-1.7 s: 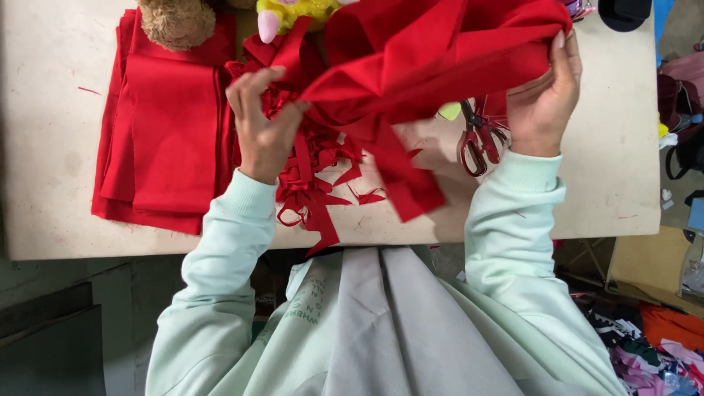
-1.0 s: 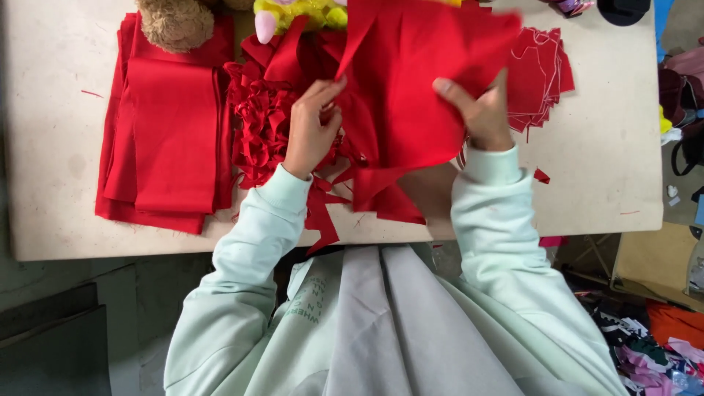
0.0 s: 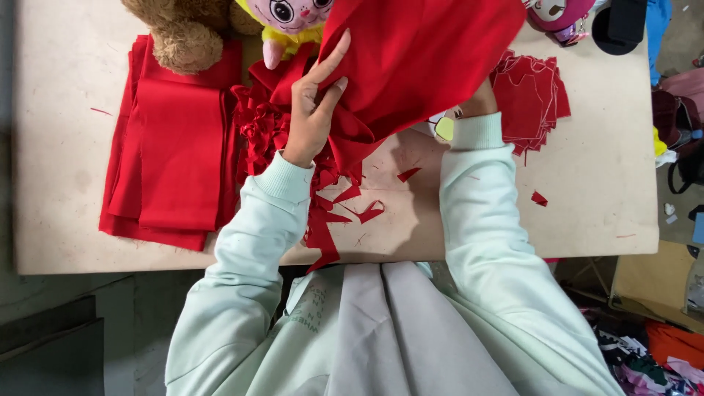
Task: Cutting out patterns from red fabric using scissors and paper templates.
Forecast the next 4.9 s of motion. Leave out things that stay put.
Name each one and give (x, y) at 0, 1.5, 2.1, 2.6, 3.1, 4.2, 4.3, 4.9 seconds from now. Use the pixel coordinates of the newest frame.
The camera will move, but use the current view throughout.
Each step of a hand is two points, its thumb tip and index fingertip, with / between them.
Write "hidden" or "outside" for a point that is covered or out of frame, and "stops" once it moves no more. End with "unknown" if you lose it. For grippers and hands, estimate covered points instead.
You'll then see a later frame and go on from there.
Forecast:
large red fabric sheet: (412, 61) (411, 88) (391, 95) (379, 94) (387, 98) (381, 117) (379, 113) (385, 93)
left hand: (344, 78)/(345, 36) (360, 110)/(369, 78) (379, 146)/(377, 163) (322, 123)/(328, 114) (324, 124)/(334, 111) (331, 155)/(311, 107) (323, 156)/(311, 106) (407, 174)/(403, 122)
right hand: (468, 66)/(482, 43) (430, 128)/(434, 113) (420, 119)/(418, 112) (435, 128)/(435, 123) (380, 189)/(375, 139) (417, 138)/(414, 124) (427, 136)/(422, 130) (420, 119)/(447, 83)

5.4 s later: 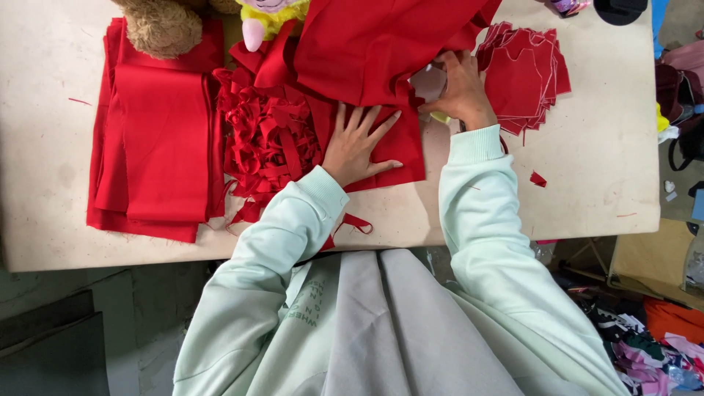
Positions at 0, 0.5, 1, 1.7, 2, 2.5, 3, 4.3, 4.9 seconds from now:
large red fabric sheet: (376, 70) (370, 72) (371, 68) (368, 78) (368, 80) (365, 86) stops
white paper template: (429, 84) (435, 87) (463, 77) (388, 154) stops
left hand: (403, 164)/(399, 112) (404, 173)/(403, 106) (404, 175)/(402, 95) (378, 173)/(362, 113) (375, 175)/(364, 115) (377, 176)/(363, 112) (307, 115)/(325, 97) (299, 114)/(323, 96) (299, 113)/(323, 97)
right hand: (417, 113)/(437, 62) (442, 63)/(447, 56) (492, 58)/(503, 56) (393, 159)/(403, 132) (393, 162)/(401, 141) stops

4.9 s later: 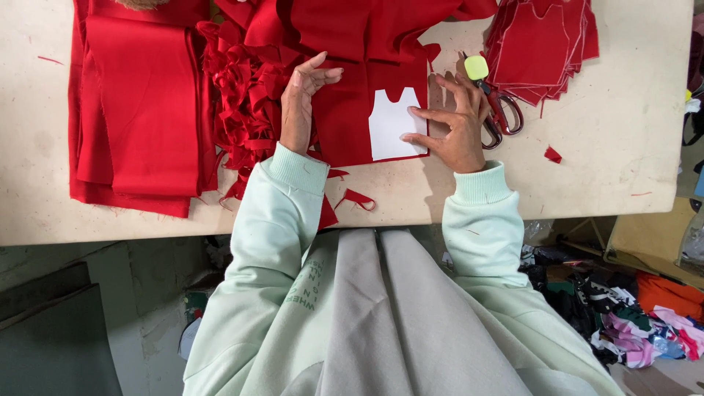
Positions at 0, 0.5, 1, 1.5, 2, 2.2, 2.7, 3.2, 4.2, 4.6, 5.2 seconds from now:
yellow tailor's chalk: (475, 67) (475, 67) (475, 67) (475, 67) (475, 67) (475, 67) (473, 65) (475, 56) (446, 75) stops
left hand: (297, 75)/(324, 57) (298, 75)/(325, 57) (296, 74)/(323, 56) (378, 128)/(383, 109) (389, 136)/(400, 120) (389, 132)/(401, 116) (407, 139)/(409, 112) (403, 143)/(412, 113) (408, 141)/(409, 111) (375, 132)/(403, 116) (397, 145)/(403, 118)
right hand: (403, 137)/(411, 110) (402, 137)/(412, 110) (402, 137)/(411, 110) (401, 135)/(413, 109) (415, 120)/(425, 100) (468, 101)/(483, 88) (459, 89)/(472, 67) (485, 58)/(481, 40) (453, 66)/(454, 65) (450, 69)/(451, 67) (451, 73)/(450, 71)

